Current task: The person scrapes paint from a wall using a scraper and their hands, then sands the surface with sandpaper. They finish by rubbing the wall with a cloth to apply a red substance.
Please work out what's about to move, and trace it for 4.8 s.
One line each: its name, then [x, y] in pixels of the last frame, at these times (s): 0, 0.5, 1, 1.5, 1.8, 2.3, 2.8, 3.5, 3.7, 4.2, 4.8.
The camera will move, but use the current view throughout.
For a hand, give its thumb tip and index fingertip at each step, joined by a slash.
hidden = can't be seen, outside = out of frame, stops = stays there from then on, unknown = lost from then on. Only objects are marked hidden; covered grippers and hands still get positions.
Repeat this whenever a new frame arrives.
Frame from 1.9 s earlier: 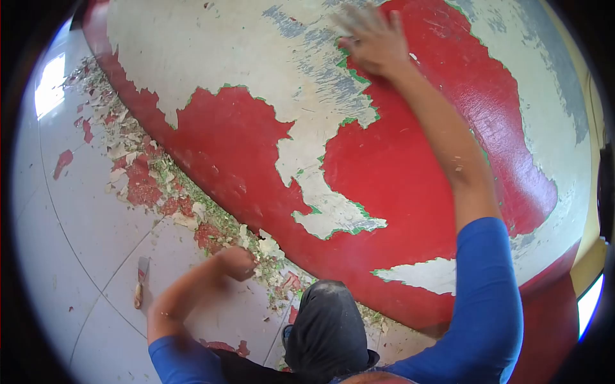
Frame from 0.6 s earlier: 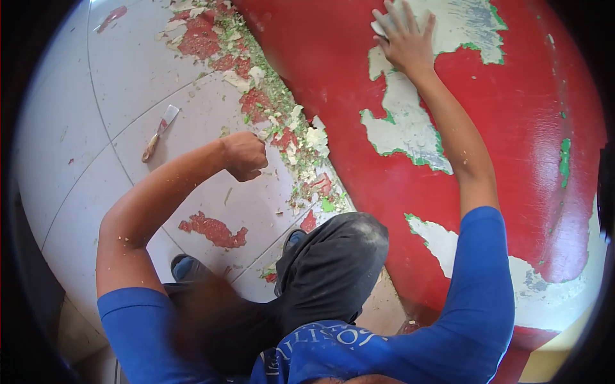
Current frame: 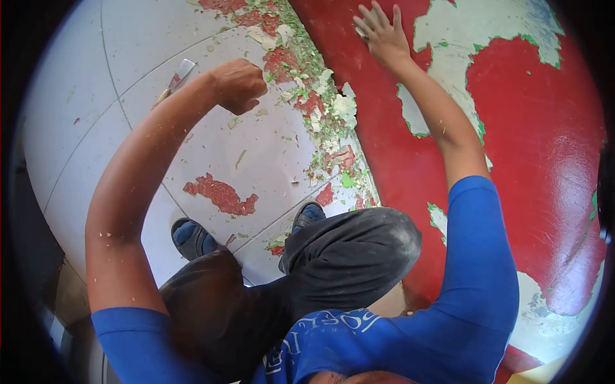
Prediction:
folded piece of sandpaper: [366, 30] [375, 120] [396, 176] [471, 180] [487, 200] [542, 268] [543, 300] hidden hidden hidden [369, 20]
left hand: [249, 101]/[244, 95] [208, 117]/[206, 111] [221, 134]/[221, 126] [251, 147]/[252, 139] [230, 160]/[232, 154] [251, 161]/[254, 155] [332, 198]/[333, 187] [348, 186]/[340, 169] [363, 185]/[356, 167] [356, 176]/[356, 167] [317, 147]/[324, 138]
right hand: [370, 46]/[358, 26] [379, 131]/[370, 112] [396, 179]/[389, 163] [467, 185]/[470, 171] [476, 194]/[488, 190] [538, 247]/[551, 254] [547, 291]/[550, 299] unknown

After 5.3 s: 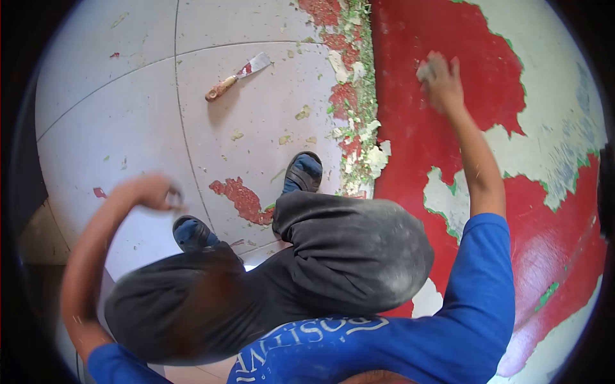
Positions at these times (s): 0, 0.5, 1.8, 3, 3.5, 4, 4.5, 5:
folded piece of sandpaper: [429, 72] [401, 62] [384, 21] [402, 110] [413, 82] [433, 122] [477, 79] [487, 80]
left hand: [187, 212]/[181, 204] [245, 260]/[254, 241] [148, 232]/[185, 241] [157, 233]/[189, 238] [176, 190]/[188, 215] [262, 79]/[233, 126] [223, 197]/[227, 127] [204, 131]/[214, 95]
right hand: [427, 85]/[423, 68] [405, 72]/[400, 55] [380, 32]/[374, 18] [403, 126]/[396, 109] [410, 95]/[409, 75] [429, 136]/[430, 115] [467, 93]/[475, 75] [477, 96]/[484, 75]

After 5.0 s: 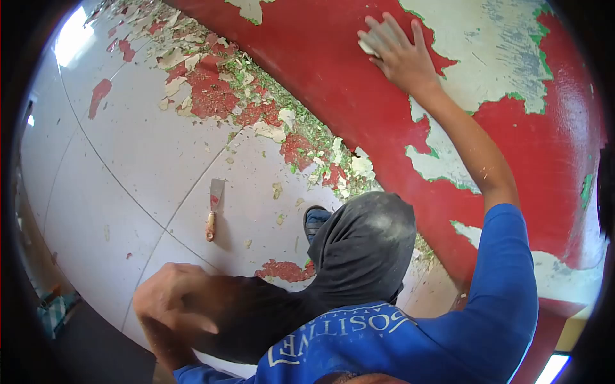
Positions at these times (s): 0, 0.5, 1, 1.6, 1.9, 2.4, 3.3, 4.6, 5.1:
folded piece of sandpaper: [375, 42] [409, 27] [376, 59] [322, 80] [312, 72] [313, 92] [225, 14] outside [235, 9]
left hand: [218, 323]/[207, 299] [319, 150]/[323, 117] [373, 59]/[375, 60] [328, 80]/[311, 73] [317, 53]/[294, 63] [310, 80]/[288, 74] [233, 8]/[226, 9] outside outside/[229, 1]
right hand: [381, 66]/[367, 42] [411, 43]/[407, 17] [389, 44]/[374, 45] [520, 104]/[524, 96] [497, 83]/[520, 72] [490, 80]/[516, 72] [492, 76]/[516, 67] [484, 81]/[505, 67] [484, 78]/[505, 65]

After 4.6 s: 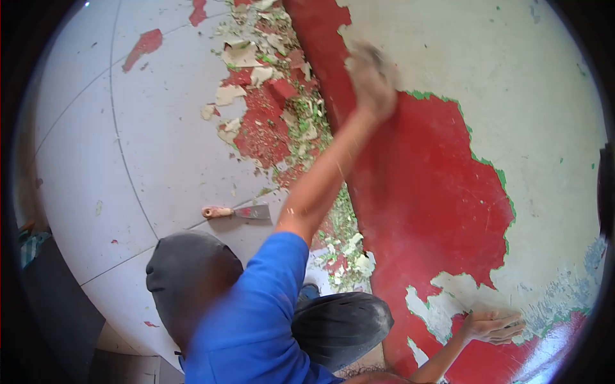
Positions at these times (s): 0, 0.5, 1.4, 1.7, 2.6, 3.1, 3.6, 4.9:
folded piece of sandpaper: [370, 60] [346, 53] [473, 205] [449, 270] [444, 351] [435, 338] [434, 359] [480, 312]
left hand: [403, 81]/[376, 54] [368, 52]/[344, 36] [476, 203]/[483, 172] [457, 255]/[474, 239] [425, 355]/[432, 355] [426, 339]/[433, 340] [448, 301]/[464, 301] [465, 245]/[486, 255]
right hand: [499, 314]/[520, 314] [500, 313]/[522, 314] [500, 311]/[520, 312] [499, 310]/[518, 310] [448, 378]/[458, 349] [435, 346]/[442, 329] [433, 355]/[435, 354] [466, 311]/[490, 305]

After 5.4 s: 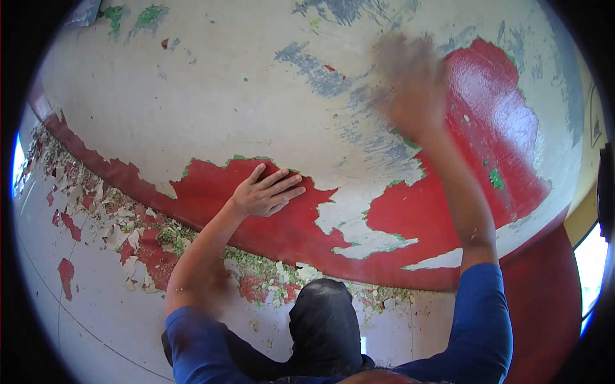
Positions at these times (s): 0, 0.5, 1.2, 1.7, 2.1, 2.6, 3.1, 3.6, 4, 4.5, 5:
folded piece of sandpaper: [404, 62] outside [219, 46] [175, 92] [114, 96] [105, 141] [89, 156] [90, 157] [79, 144] [97, 150] [57, 98]
left hand: [285, 196]/[303, 188] [286, 195]/[303, 186] [193, 211]/[198, 198] [107, 358]/[98, 361] [110, 361]/[97, 362] [114, 361]/[96, 359] [108, 364]/[94, 361] unknown
right hand: [378, 101]/[383, 61] outside [225, 76]/[201, 40] [173, 124]/[152, 103] [122, 116]/[110, 104] [110, 146]/[101, 147] [95, 164]/[88, 160] [95, 164]/[90, 163] [84, 151]/[79, 151] [100, 157]/[93, 157] [58, 98]/[56, 97]

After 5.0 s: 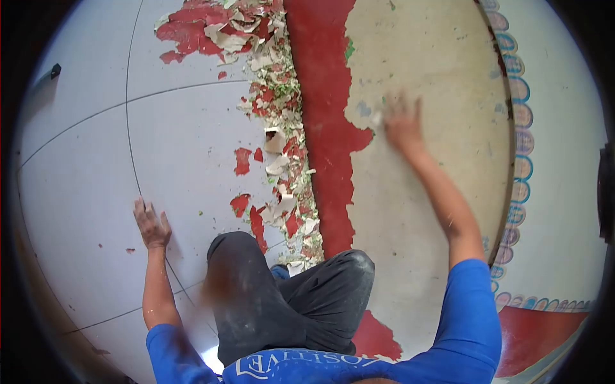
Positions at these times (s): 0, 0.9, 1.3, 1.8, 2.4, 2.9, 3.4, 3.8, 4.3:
folded piece of sandpaper: [386, 117] [381, 14] [384, 16] [474, 95] [461, 277] [472, 322] [566, 329] [524, 374] [550, 358]
left hand: [159, 213]/[148, 202] [157, 219]/[148, 203] [159, 219]/[149, 202] [158, 216]/[148, 200] [159, 210]/[147, 201] [288, 205]/[289, 194] [289, 370]/[273, 371] outside unknown
right hand: [389, 121]/[385, 104] [377, 14]/[372, 5] [388, 6]/outside [459, 98]/[464, 74] [452, 277]/[462, 264] [470, 319]/[482, 314] unknown

